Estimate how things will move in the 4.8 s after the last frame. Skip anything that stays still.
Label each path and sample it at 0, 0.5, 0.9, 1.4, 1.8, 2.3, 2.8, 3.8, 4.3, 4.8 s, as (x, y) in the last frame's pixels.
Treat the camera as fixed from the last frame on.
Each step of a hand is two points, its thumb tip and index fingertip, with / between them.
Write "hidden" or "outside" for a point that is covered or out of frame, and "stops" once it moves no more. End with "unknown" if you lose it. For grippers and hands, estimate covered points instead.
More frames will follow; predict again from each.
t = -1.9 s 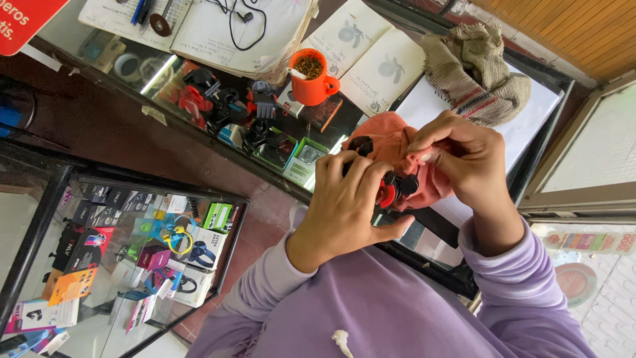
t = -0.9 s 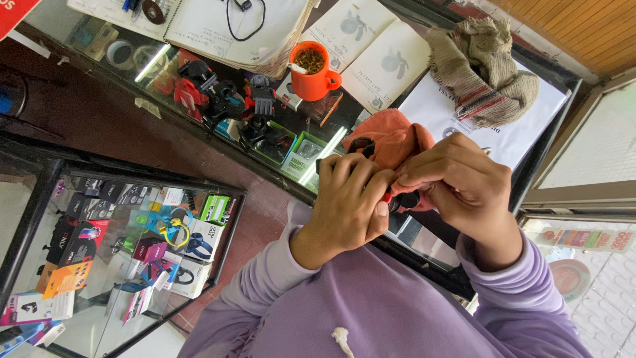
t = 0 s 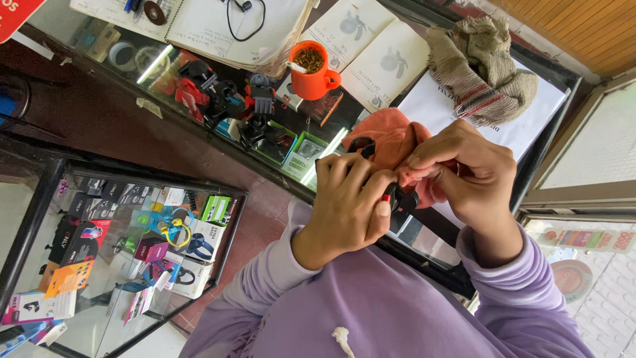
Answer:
black and red phone mount: (383, 184) (381, 184) (381, 182) (379, 182) (375, 174) (374, 168) (379, 166) (368, 163) stops
metal hex key: hidden (487, 160) (485, 157) (485, 155) (489, 159) (494, 163) (499, 167) (486, 163) (487, 155) (473, 157)
left hand: (387, 201)/(392, 180) (381, 195)/(385, 177) (381, 194)/(385, 178) (379, 192)/(384, 177) (396, 211)/(378, 163) (397, 184)/(368, 145) (398, 184)/(372, 145) (396, 180)/(367, 139) (390, 181)/(360, 139) (383, 175)/(358, 142)
right hand: (422, 151)/(417, 169) (429, 158)/(397, 182) (415, 165)/(396, 188) (418, 164)/(395, 188) (429, 143)/(433, 144) (446, 141)/(420, 158) (429, 154)/(402, 165) (410, 165)/(391, 167) (424, 150)/(400, 166) (400, 165)/(382, 174)

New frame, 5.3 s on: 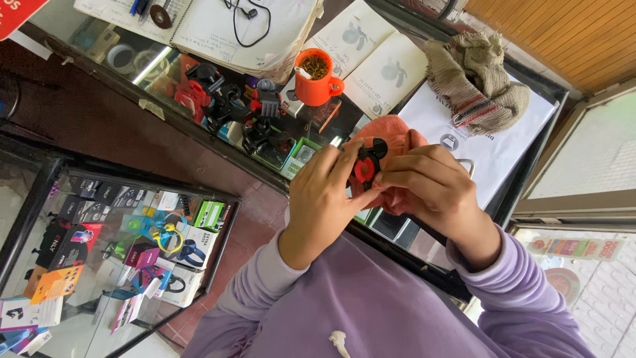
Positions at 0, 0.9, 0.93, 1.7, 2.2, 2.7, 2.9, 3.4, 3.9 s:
black and red phone mount: (366, 164) (373, 164) (373, 163) (366, 158) (368, 156) (367, 156) (368, 161) (367, 163) (349, 154)
salmon-orange cloth: (392, 152) (394, 147) (395, 146) (400, 167) (392, 165) (388, 158) (389, 159) (391, 158) (396, 170)
metal hex key: (469, 165) (472, 163) (471, 163) (480, 158) (485, 156) (461, 161) (463, 154) (453, 148) hidden
left hand: (382, 181)/(359, 141) (390, 186)/(366, 143) (391, 185)/(366, 141) (383, 179)/(365, 169) (382, 179)/(373, 165) (367, 182)/(371, 157) (375, 186)/(369, 162) (374, 190)/(375, 171) (360, 174)/(343, 140)
right hand: (385, 180)/(380, 182) (417, 165)/(381, 182) (419, 162)/(384, 178) (417, 148)/(413, 152) (407, 166)/(390, 159) (380, 174)/(372, 170) (376, 179)/(378, 168) (380, 168)/(372, 174) (408, 158)/(414, 148)

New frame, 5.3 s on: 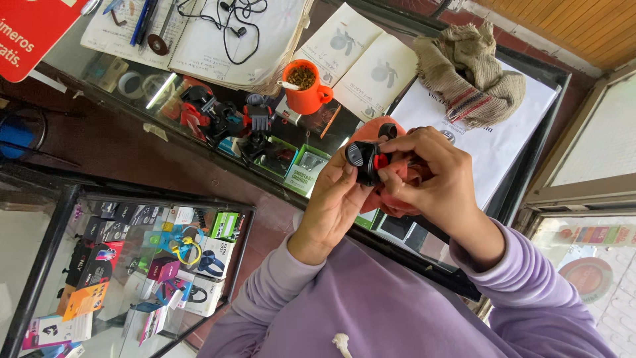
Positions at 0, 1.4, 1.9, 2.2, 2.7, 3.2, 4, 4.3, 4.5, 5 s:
black and red phone mount: (373, 157) (374, 148) (372, 146) (341, 137) (325, 144) (325, 150) (322, 152) (332, 154) (334, 155) (334, 150)
salmon-orange cloth: (394, 171) (395, 178) (395, 176) (391, 167) (380, 162) (383, 166) (380, 173) (389, 175) stops
metal hex key: hidden (441, 130) (448, 130) (446, 137) (443, 149) (456, 143) (440, 142) (460, 133) (463, 135) (456, 128)
left hand: (355, 164)/(362, 153) (381, 196)/(367, 158) (378, 191)/(367, 159) (368, 180)/(340, 155) (368, 181)/(336, 161) (366, 184)/(336, 170) (361, 187)/(332, 171) (369, 211)/(345, 179) (357, 204)/(343, 174) (360, 202)/(343, 170)
right hand: (381, 168)/(386, 150) (379, 180)/(375, 168) (376, 176)/(370, 168) (401, 165)/(399, 154) (381, 181)/(371, 196) (405, 167)/(382, 185) (381, 177)/(373, 190) (396, 168)/(390, 178) (394, 171)/(391, 179) (400, 179)/(397, 182)

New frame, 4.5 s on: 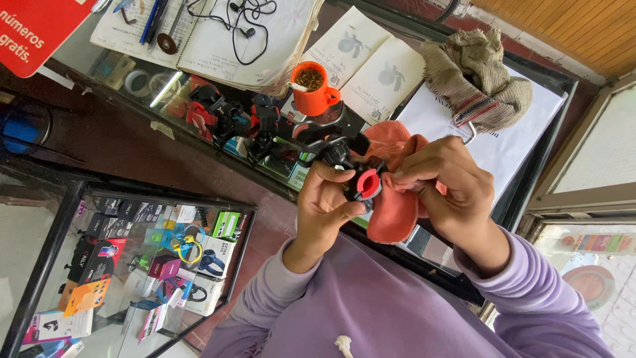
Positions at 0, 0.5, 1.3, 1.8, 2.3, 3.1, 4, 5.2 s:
metal hex key: (469, 138) (462, 130) (426, 127) (444, 125) (440, 134) (473, 148) (467, 139) (476, 134)
left hand: (361, 206)/(347, 175) (363, 203)/(347, 170) (375, 199)/(349, 173) (372, 207)/(343, 177) (387, 203)/(360, 175) (381, 204)/(355, 171) (376, 202)/(350, 169) (373, 214)/(343, 180)
right hand: (399, 173)/(396, 181) (405, 180)/(402, 183) (392, 179)/(389, 182) (411, 175)/(408, 176) (396, 179)/(394, 185) (413, 175)/(404, 198) (412, 167)/(390, 191) (421, 168)/(403, 191)

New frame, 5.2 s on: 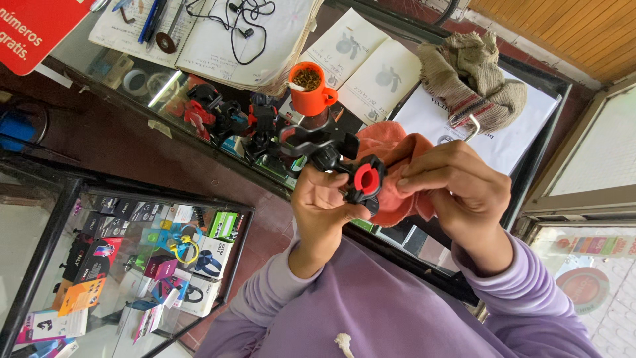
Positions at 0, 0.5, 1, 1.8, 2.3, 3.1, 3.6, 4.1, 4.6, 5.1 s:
black and red phone mount: (328, 158) (330, 155) (340, 155) (361, 162) (368, 163) (366, 138) (374, 146) (374, 148) (365, 152) (361, 144)
salmon-orange cloth: (395, 172) (401, 172) (406, 179) (411, 170) (405, 174) (399, 170) (402, 178) (404, 175) (399, 186) (395, 188)
metal hex key: (472, 133) (489, 133) (469, 130) (452, 134) (445, 139) (452, 141) (458, 136) (461, 150) (426, 166) (396, 180)
left hand: (370, 213)/(341, 179) (366, 208)/(341, 179) (369, 211)/(349, 179) (381, 222)/(367, 189) (357, 208)/(363, 184) (365, 200)/(364, 155) (370, 195)/(372, 170) (364, 195)/(365, 171) (362, 194)/(347, 177) (350, 185)/(345, 163)
right hand: (417, 167)/(400, 190) (448, 165)/(423, 189) (421, 199)/(414, 178) (424, 174)/(396, 196) (391, 197)/(378, 197) (379, 185)/(375, 173) (378, 181)/(385, 175) (385, 188)/(382, 191) (443, 196)/(416, 162) (403, 176)/(404, 161)

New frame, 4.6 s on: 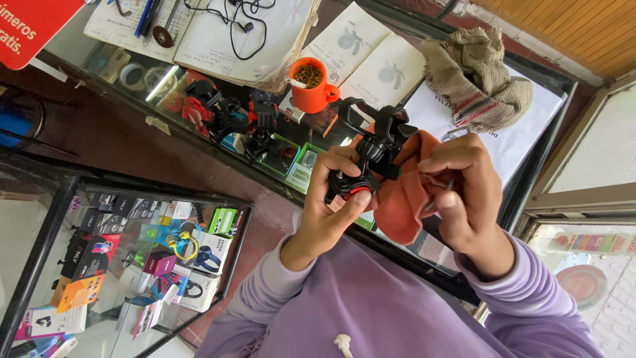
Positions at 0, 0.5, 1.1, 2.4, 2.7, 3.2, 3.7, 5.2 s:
black and red phone mount: (370, 151) (367, 143) (340, 134) (342, 136) (346, 142) (357, 149) (355, 151) (354, 157)
salmon-orange cloth: (405, 187) (400, 188) (393, 172) (387, 169) (388, 176) (395, 177) stops
metal hex key: (433, 166) (401, 180) (396, 186) hidden hidden hidden hidden hidden
left hand: (366, 194)/(351, 176) (355, 185)/(349, 163) (366, 182)/(334, 155) (361, 187)/(326, 162) (371, 199)/(339, 173) (371, 196)/(347, 178) (372, 195)/(346, 182) (373, 196)/(350, 186)
right hand: (450, 198)/(422, 162) (409, 176)/(410, 161) (400, 178)/(410, 173) (384, 188)/(390, 181) (397, 183)/(403, 174) (394, 189)/(399, 182) (392, 185)/(399, 182) (391, 183)/(397, 177)

